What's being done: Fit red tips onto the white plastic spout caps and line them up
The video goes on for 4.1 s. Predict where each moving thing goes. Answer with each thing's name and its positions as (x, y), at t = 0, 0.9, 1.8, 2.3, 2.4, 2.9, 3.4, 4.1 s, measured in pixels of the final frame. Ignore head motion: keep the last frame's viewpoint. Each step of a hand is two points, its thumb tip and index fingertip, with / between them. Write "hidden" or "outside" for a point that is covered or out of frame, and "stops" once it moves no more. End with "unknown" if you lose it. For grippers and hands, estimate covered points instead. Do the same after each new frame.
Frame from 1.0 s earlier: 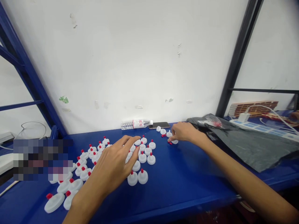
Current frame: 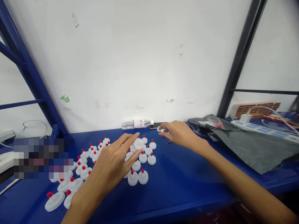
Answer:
white plastic spout cap: (138, 144) (139, 147) (140, 146) (140, 146) (140, 146) (140, 146) (139, 146) (138, 150)
small red tip: (170, 142) (150, 136) (145, 138) (144, 138) (144, 138) (144, 138) hidden hidden
left hand: (139, 148)/(139, 135) (140, 151)/(140, 139) (141, 152)/(144, 134) (142, 151)/(145, 133) (142, 151)/(145, 133) (141, 151)/(144, 134) (141, 152)/(145, 134) (140, 153)/(144, 140)
right hand: (160, 133)/(159, 132) (151, 136)/(151, 138) (144, 142)/(144, 141) (144, 141)/(143, 141) (143, 140)/(143, 140) (144, 140)/(143, 140) (143, 141)/(143, 140) (142, 147)/(142, 145)

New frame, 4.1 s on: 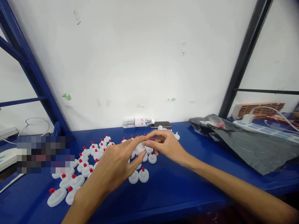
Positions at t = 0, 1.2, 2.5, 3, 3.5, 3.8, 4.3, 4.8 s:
white plastic spout cap: (140, 148) (147, 167) stops
white plastic spout cap: (177, 136) (177, 136) (180, 133) (148, 146) (142, 144) stops
small red tip: hidden (173, 139) (173, 139) (173, 139) (173, 139) (164, 135) (148, 135) (146, 135)
right hand: (144, 146)/(144, 143) (146, 166)/(149, 166) (182, 128)/(179, 128) (148, 140)/(146, 139) (175, 139)/(175, 138) (165, 135)/(165, 137) (151, 135)/(148, 137) (149, 139)/(146, 138)

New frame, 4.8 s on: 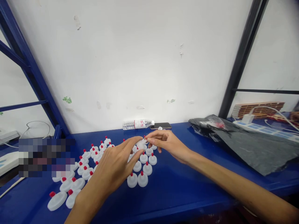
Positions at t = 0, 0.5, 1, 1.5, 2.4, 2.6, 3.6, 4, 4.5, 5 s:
white plastic spout cap: (141, 145) (146, 150) (147, 159) (148, 157) (140, 146) (137, 141) (146, 147) (157, 137) (158, 151) (159, 152)
small red tip: (145, 138) (148, 139) (150, 138) (148, 138) (145, 138) (148, 133) (155, 132) (157, 131) (158, 146) (159, 146)
left hand: (142, 150)/(142, 139) (146, 155)/(144, 135) (139, 150)/(144, 145) (137, 152)/(142, 152) (140, 150)/(143, 138) (136, 147)/(136, 135) (146, 153)/(140, 144) (142, 149)/(141, 138) (139, 148)/(141, 134) (139, 149)/(142, 134)
right hand: (148, 141)/(145, 140) (148, 139)/(148, 143) (151, 138)/(150, 142) (148, 160)/(146, 161) (148, 141)/(145, 142) (153, 131)/(150, 133) (150, 140)/(147, 142) (157, 132)/(157, 133) (157, 151)/(160, 148) (172, 132)/(172, 133)

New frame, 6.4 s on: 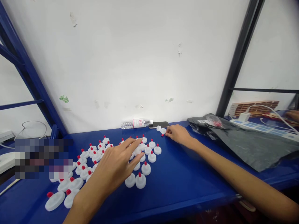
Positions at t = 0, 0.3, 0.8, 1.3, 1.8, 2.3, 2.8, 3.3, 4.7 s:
white plastic spout cap: (138, 148) (137, 149) (138, 149) (142, 143) (155, 143) stops
white plastic spout cap: (163, 131) (163, 131) (163, 131) (163, 131) (164, 131) (164, 131) (154, 129) (142, 151) (138, 146)
small red tip: (166, 133) (159, 127) (145, 144) (148, 141) (152, 139) (156, 137) stops
left hand: (140, 153)/(142, 141) (141, 152)/(141, 140) (143, 154)/(142, 142) (147, 156)/(141, 130) (141, 150)/(142, 133) (141, 149)/(143, 133) (144, 152)/(144, 131) (143, 158)/(148, 145) (140, 148)/(138, 140)
right hand: (167, 135)/(167, 136) (158, 128)/(158, 130) (147, 146)/(144, 146) (151, 140)/(145, 139) (155, 139)/(154, 142) (165, 129)/(165, 128) (156, 128)/(155, 129) (144, 150)/(143, 149) (157, 128)/(155, 128)

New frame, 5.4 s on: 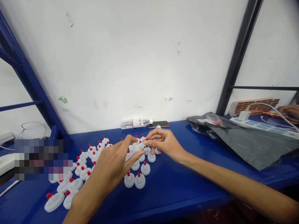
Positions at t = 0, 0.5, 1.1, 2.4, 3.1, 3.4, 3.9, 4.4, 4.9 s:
white plastic spout cap: (138, 147) (138, 149) (138, 150) (152, 146) stops
white plastic spout cap: (158, 127) (158, 127) (158, 127) (158, 127) (164, 129) (155, 124) (139, 149) (137, 147) (135, 149)
small red tip: (145, 141) (146, 142) (146, 142) (152, 142) stops
small red tip: (162, 135) (162, 135) (162, 135) (162, 135) (162, 135) (162, 135) (162, 135) (162, 135) (159, 126)
left hand: (143, 151)/(134, 145) (144, 153)/(136, 148) (145, 154)/(138, 147) (139, 149)/(141, 135) (139, 148)/(141, 135) (139, 149)/(142, 131) (139, 153)/(148, 142) (139, 152)/(136, 143) (142, 154)/(133, 147)
right hand: (146, 144)/(147, 141) (144, 145)/(146, 141) (144, 147)/(147, 144) (161, 125)/(158, 125) (166, 129)/(165, 130) (156, 127)/(156, 122) (142, 155)/(139, 133) (161, 130)/(161, 128) (160, 127)/(157, 126)

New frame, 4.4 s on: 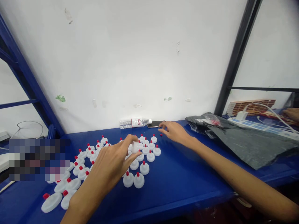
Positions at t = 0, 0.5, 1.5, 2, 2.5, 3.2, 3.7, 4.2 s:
white plastic spout cap: (136, 147) (135, 149) (136, 147) (137, 150) (147, 127) (157, 143) stops
small red tip: (161, 135) (158, 126) (143, 143) hidden hidden hidden (158, 139) (158, 139)
left hand: (139, 152)/(135, 142) (141, 154)/(133, 146) (144, 150)/(133, 143) (146, 158)/(138, 146) (140, 148)/(138, 132) (135, 147)/(137, 145) stops
right hand: (160, 130)/(160, 128) (159, 127)/(157, 126) (146, 145)/(143, 143) (147, 152)/(139, 149) (154, 131)/(148, 128) (155, 143)/(154, 142) (161, 138)/(166, 143) (161, 139)/(164, 143)

